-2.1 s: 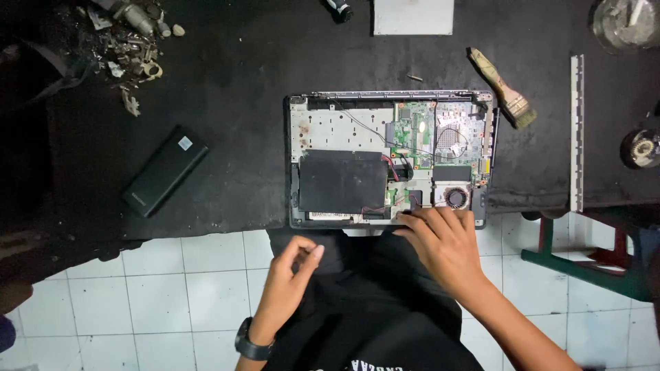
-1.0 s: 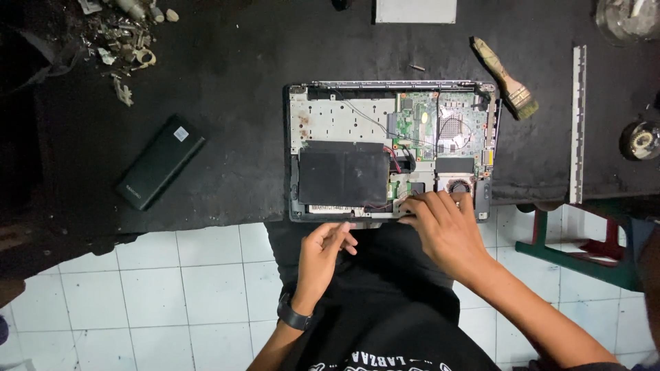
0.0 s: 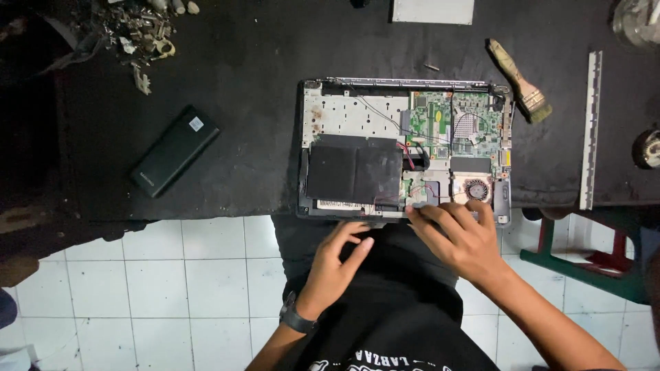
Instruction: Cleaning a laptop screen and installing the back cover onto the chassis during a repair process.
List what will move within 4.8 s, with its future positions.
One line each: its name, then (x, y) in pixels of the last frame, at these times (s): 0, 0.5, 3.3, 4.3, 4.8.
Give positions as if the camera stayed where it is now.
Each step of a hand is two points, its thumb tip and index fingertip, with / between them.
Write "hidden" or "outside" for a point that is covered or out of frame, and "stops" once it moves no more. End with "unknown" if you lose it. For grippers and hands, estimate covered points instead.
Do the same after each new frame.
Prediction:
Acer laptop: (404, 150) (412, 144) hidden (403, 99) (403, 99)
long silver hinge cover strip: (591, 131) (591, 131) (591, 131) (601, 128) (346, 237)
left hand: (370, 243)/(371, 227) (377, 252)/(373, 212) (377, 251)/(375, 211) (335, 226)/(344, 218) (383, 239)/(402, 228)
right hand: (411, 215)/(410, 212) (433, 189)/(434, 197) unknown

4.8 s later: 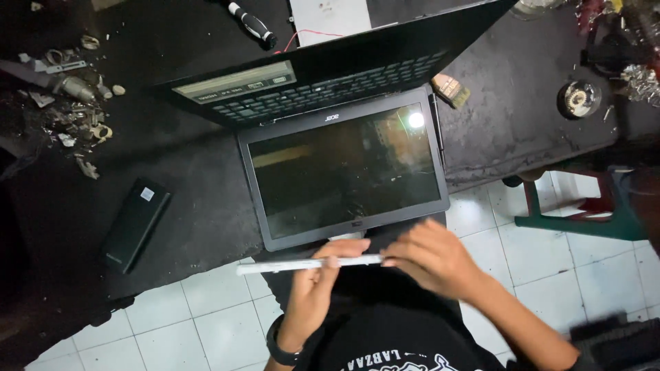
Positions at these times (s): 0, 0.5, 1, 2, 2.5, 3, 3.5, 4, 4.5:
long silver hinge cover strip: (315, 264) (217, 292) (249, 274) (213, 296) (213, 294) (214, 296) (222, 287) (223, 283) (230, 279)
wooden-handled paintbrush: (438, 80) (449, 84) (473, 122) (324, 156) (269, 231) (296, 197) (362, 149) (354, 198) (347, 270)
left hand: (335, 260)/(355, 243) (213, 278)/(247, 304) (255, 270)/(274, 270) (212, 285)/(231, 298) (212, 285)/(234, 285) (213, 284)/(237, 285) (224, 277)/(246, 280) (226, 273)/(247, 277) (232, 269)/(254, 271)
right hand: (392, 251)/(394, 243) (438, 87)/(448, 80) (451, 120)/(465, 113) (326, 173)/(310, 171) (284, 219)/(257, 224) (320, 203)/(289, 206) (352, 166)/(345, 159) (361, 197)/(351, 200) (357, 256)/(337, 256)

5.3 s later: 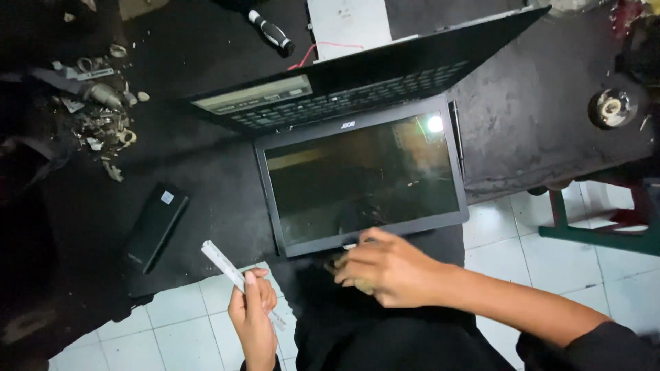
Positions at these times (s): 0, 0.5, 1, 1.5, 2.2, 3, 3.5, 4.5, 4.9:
long silver hinge cover strip: (244, 285) (245, 283) (251, 284) (262, 282) (267, 282) (339, 224) (341, 218) (379, 223) (358, 208)
wooden-handled paintbrush: (351, 275) (404, 209) (438, 188) (425, 282) (471, 218) (522, 127) stops
left hand: (248, 273)/(269, 273) (249, 276)/(269, 280) (256, 273)/(275, 278) (266, 272)/(283, 274) (267, 274)/(281, 272) (339, 233)/(346, 206) (304, 218)/(315, 199) (361, 236)/(364, 231) (356, 213)/(362, 206)
right hand: (374, 259)/(344, 261) (415, 227)/(390, 220) (458, 206)/(437, 194) (427, 274)/(415, 276) (468, 228)/(464, 205) (395, 251)/(376, 250) (408, 237)/(394, 232) (440, 209)/(446, 190) (423, 205)/(429, 191)

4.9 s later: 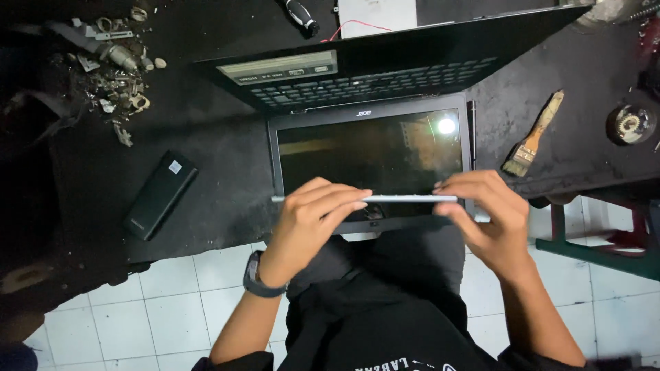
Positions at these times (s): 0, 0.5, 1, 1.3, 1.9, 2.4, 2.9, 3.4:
long silver hinge cover strip: (365, 199) (370, 110) (366, 116) (368, 128) (363, 125) (356, 141) (359, 143) (365, 144)
left hand: (363, 203)/(370, 197) (313, 149)/(290, 121) (319, 146)/(293, 119) (316, 144)/(293, 127) (315, 142)/(291, 131) (299, 138)/(284, 140) (303, 144)/(286, 148) (298, 145)/(290, 152)
right hand: (431, 202)/(438, 189) (443, 109)/(442, 109) (429, 117)/(435, 117) (433, 138)/(433, 133) (430, 129)/(430, 125) (423, 142)/(421, 141) (417, 145)/(422, 142) (426, 145)/(425, 136)

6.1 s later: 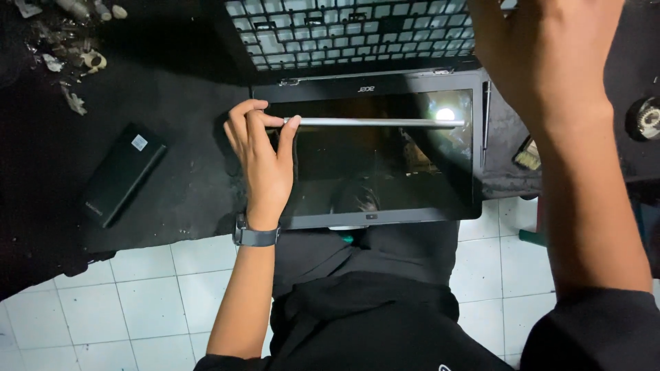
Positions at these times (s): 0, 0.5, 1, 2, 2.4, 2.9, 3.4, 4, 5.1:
long silver hinge cover strip: (374, 123) (372, 123) (374, 118) (372, 89) (376, 81) (374, 76) stops
left hand: (293, 119)/(281, 126) (296, 117)/(279, 130) (294, 119)/(281, 128) (309, 114)/(284, 106) (316, 114)/(289, 93) (319, 114)/(287, 87) (318, 116)/(283, 85) (322, 117)/(284, 84) (316, 113)/(282, 86)

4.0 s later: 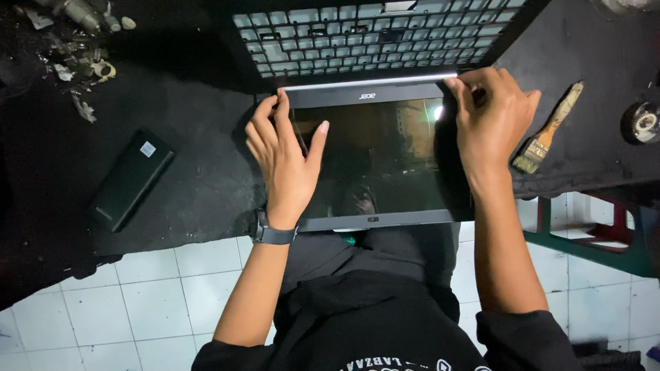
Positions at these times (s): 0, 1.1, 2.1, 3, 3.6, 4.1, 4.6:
left hand: (323, 125)/(286, 94) (317, 121)/(284, 96) (318, 122)/(286, 98) (339, 145)/(319, 103) (342, 145)/(319, 102) (339, 147)/(321, 107) (278, 164)/(284, 151)
right hand: (444, 74)/(459, 87) (455, 74)/(463, 78) (434, 75)/(440, 85) (437, 105)/(410, 79) (441, 108)/(408, 80) unknown

